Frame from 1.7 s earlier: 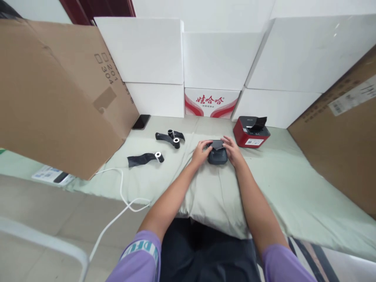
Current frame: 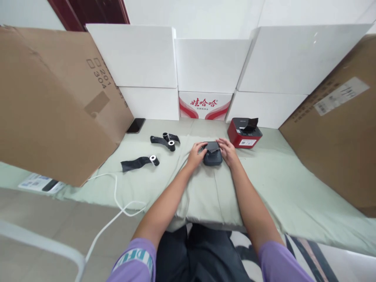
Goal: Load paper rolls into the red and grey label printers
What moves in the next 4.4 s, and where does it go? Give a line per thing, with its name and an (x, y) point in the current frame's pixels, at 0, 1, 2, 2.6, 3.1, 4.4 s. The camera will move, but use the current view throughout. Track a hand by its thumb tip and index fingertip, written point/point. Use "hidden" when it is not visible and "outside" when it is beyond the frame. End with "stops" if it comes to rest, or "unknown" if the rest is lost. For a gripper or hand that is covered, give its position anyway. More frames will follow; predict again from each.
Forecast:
grey label printer: (212, 154) (212, 155) (221, 150) (260, 162) stops
red label printer: (244, 134) (244, 134) (244, 134) (244, 134) (244, 135) (207, 150)
left hand: (205, 150)/(208, 145) (205, 150)/(207, 144) (204, 149)/(205, 143) (205, 153)/(207, 146) (237, 130)/(233, 130) (197, 148)/(195, 140)
right hand: (219, 145)/(220, 140) (218, 145)/(219, 140) (214, 158)/(236, 140) (266, 150)/(290, 140) (246, 132)/(248, 133) unknown

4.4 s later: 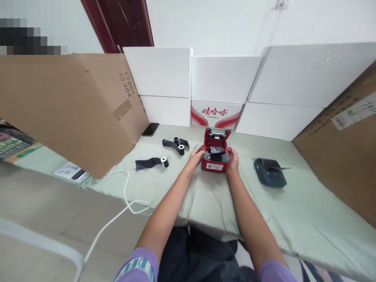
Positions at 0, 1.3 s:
black paper roll: (216, 150) (166, 139)
left hand: (205, 153)/(204, 145) (170, 141)/(169, 133)

